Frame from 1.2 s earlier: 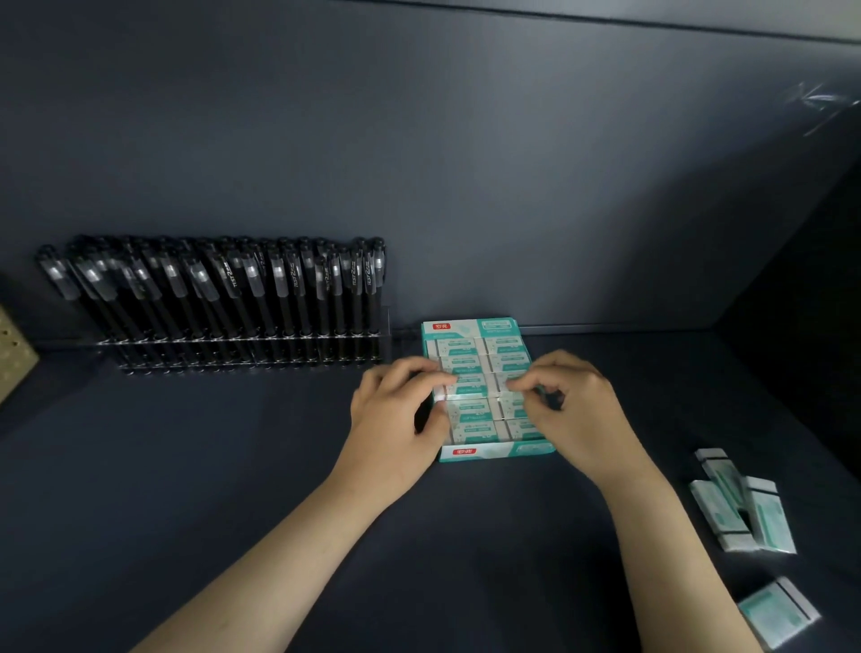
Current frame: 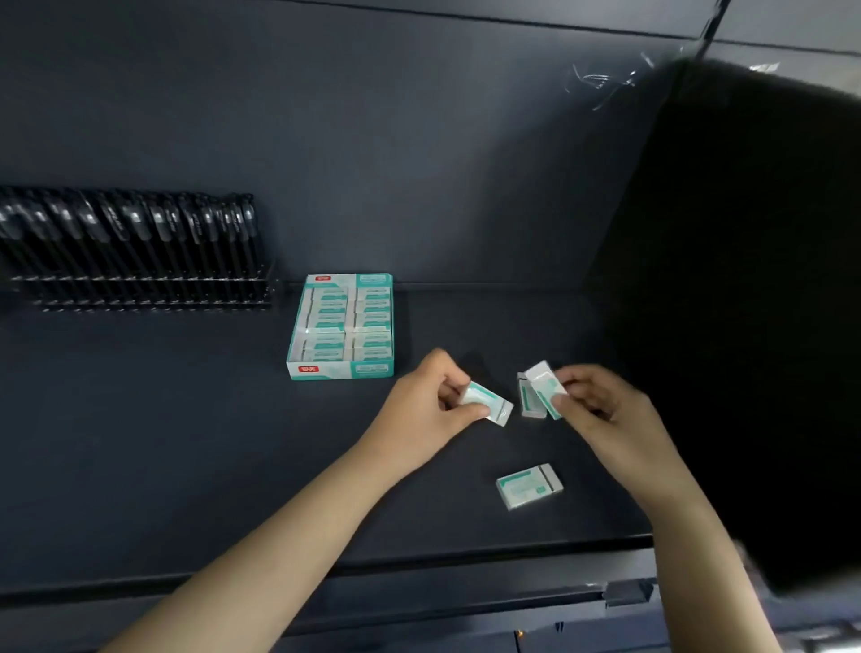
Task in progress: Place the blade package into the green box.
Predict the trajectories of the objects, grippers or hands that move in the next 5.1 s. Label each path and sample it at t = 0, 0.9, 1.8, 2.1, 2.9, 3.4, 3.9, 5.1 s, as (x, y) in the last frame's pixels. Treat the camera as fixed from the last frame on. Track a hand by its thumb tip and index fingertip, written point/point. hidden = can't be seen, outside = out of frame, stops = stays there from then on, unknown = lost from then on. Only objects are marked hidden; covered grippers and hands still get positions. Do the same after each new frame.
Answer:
small white and teal package: (487, 403) (239, 297) (259, 305) (274, 313) (372, 318) (373, 337) stops
small white and teal package: (546, 388) (319, 329) (319, 337) (325, 341) stops
left hand: (486, 411)/(466, 388) (249, 300)/(236, 294) (264, 309)/(254, 300) (279, 325)/(270, 302) (301, 353)/(324, 336) (297, 355)/(321, 328) (300, 357)/(319, 331) (535, 484)/(521, 439)
right hand: (554, 397)/(550, 379) (331, 335)/(339, 317) (326, 340)/(326, 325) (327, 316)/(321, 284) (379, 290)/(384, 290) (377, 352)/(370, 320) (378, 352)/(374, 336) (531, 393)/(526, 372)

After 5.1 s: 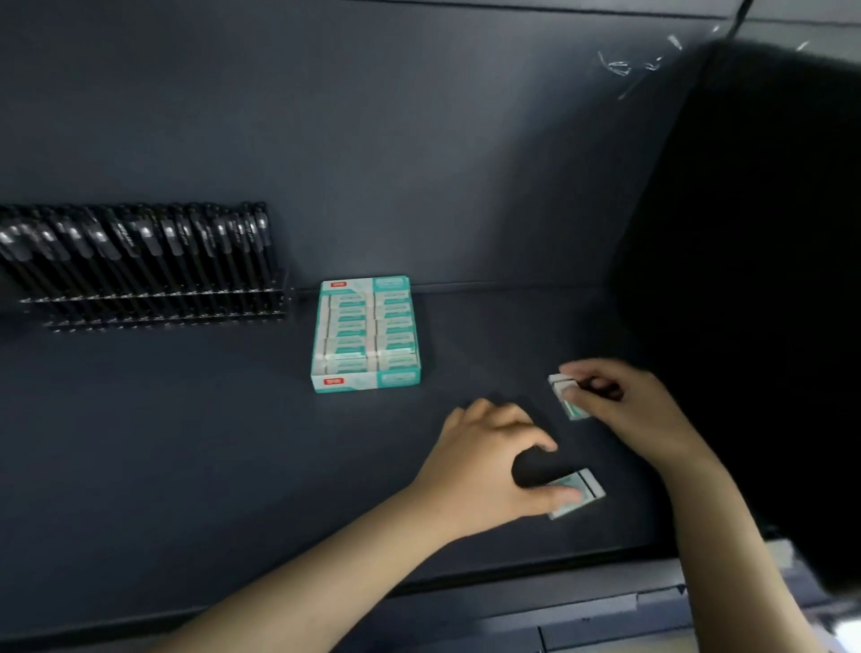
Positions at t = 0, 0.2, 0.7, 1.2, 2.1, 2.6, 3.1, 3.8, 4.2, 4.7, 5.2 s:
small white and teal package: (569, 396) (577, 390) (488, 378) (364, 333) (355, 365) stops
small white and teal package: (574, 493) (562, 471) (386, 374) (279, 335) (291, 303) (326, 327) (381, 336) (394, 356) stops
left hand: (582, 495)/(559, 446) (584, 489)/(569, 453) (404, 380)/(389, 320) (285, 316)/(259, 321) (281, 317)/(279, 298) (312, 338)/(315, 317) (336, 373)/(347, 350) (330, 371)/(346, 354) (330, 372)/(346, 354) (336, 373)/(328, 381) (335, 372)/(337, 378)
right hand: (563, 395)/(558, 374) (566, 404)/(568, 384) (499, 358)/(487, 353) (364, 347)/(369, 318) (361, 350)/(352, 338) (350, 344)/(348, 305) (400, 325)/(394, 317) (406, 341)/(401, 344) (401, 369)/(394, 369) (401, 377)/(396, 370) (408, 373)/(400, 365)

